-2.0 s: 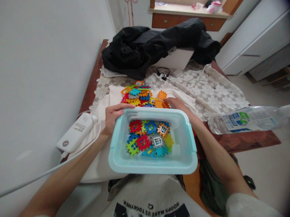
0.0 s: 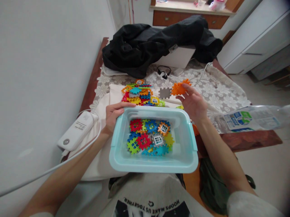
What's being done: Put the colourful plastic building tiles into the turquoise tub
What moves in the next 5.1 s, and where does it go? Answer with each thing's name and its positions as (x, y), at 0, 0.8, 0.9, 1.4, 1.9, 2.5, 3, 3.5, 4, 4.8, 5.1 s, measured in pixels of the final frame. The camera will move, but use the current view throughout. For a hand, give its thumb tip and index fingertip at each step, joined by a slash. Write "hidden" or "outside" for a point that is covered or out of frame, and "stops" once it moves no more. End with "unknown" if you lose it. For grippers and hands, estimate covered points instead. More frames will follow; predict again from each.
bunch of orange tiles: (180, 88) (149, 138) stops
bunch of grey and orange window tiles: (165, 93) (165, 93) (165, 93) (167, 104) hidden hidden (180, 102) (167, 132) stops
bunch of red and blue tiles: hidden hidden hidden hidden hidden hidden hidden (179, 108) (173, 106) stops
right hand: (187, 94)/(179, 83) (169, 111)/(165, 105) (169, 110)/(166, 108) (167, 109)/(162, 101) (167, 112)/(163, 110) (174, 116)/(171, 111) (180, 96)/(183, 95) (186, 101)/(180, 106) (182, 119)/(175, 110) (174, 116)/(168, 107) (173, 117)/(169, 109)

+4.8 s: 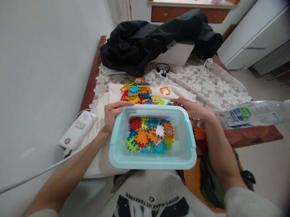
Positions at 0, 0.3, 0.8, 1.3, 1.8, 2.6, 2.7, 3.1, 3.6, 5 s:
right hand: (174, 114)/(167, 105) (172, 114)/(168, 107) (172, 115)/(168, 110) (171, 115)/(164, 112) (169, 114)/(162, 109) (167, 111)/(160, 107) (167, 112)/(160, 108) (167, 113)/(161, 110) (166, 111)/(159, 105) (170, 109)/(167, 107)

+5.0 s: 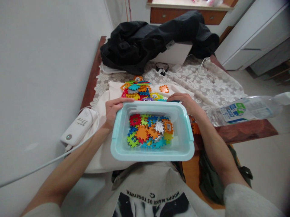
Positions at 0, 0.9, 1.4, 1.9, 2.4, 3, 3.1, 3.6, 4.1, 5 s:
bunch of red and blue tiles: (175, 101) (183, 91) (142, 131) stops
stack of orange, grey and green tiles: (194, 125) (194, 125) (194, 125) (194, 121) (195, 119) (193, 120) (193, 120) (193, 119) hidden hidden
right hand: (169, 106)/(166, 104) (181, 93)/(180, 90) (184, 122)/(166, 104) (184, 121)/(180, 112) (188, 122)/(189, 112) (187, 121)/(185, 111) (187, 121)/(185, 112) (188, 118)/(184, 111) (178, 119)/(175, 110) (185, 112)/(181, 106)

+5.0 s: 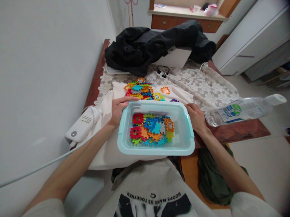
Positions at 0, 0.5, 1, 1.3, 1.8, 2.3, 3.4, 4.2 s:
stack of orange, grey and green tiles: hidden hidden hidden hidden hidden hidden (207, 99) (151, 122)
right hand: (184, 112)/(181, 107) (183, 114)/(181, 111) (182, 114)/(181, 110) (183, 114)/(180, 110) (184, 114)/(181, 111) (183, 114)/(180, 108) (194, 104)/(199, 92) (147, 136)/(144, 125)

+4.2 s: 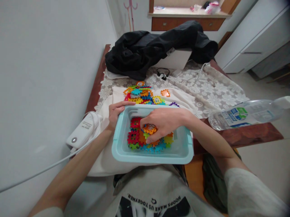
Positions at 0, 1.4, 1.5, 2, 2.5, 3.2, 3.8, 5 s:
stack of orange, grey and green tiles: (150, 128) (149, 129) (149, 132) (146, 139) stops
right hand: (146, 144)/(143, 131) (148, 142)/(137, 130) (147, 141)/(137, 130) (167, 80)/(157, 83) (158, 108)/(151, 103) (160, 107)/(156, 99) (160, 107)/(154, 101) (161, 107)/(155, 102)

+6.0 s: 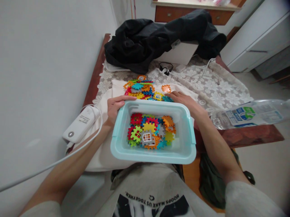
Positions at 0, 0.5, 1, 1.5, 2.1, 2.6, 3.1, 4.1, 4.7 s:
bunch of red and lime green tiles: hidden hidden (173, 100) (174, 101) (175, 100) (175, 100) (173, 100) (174, 101) (179, 101)
right hand: (170, 104)/(164, 96) (173, 108)/(168, 100) (176, 105)/(171, 100) (177, 108)/(174, 105) (177, 105)/(178, 105) (172, 106)/(171, 104) (173, 107)/(170, 104) (172, 109)/(171, 105) (183, 105)/(180, 101)

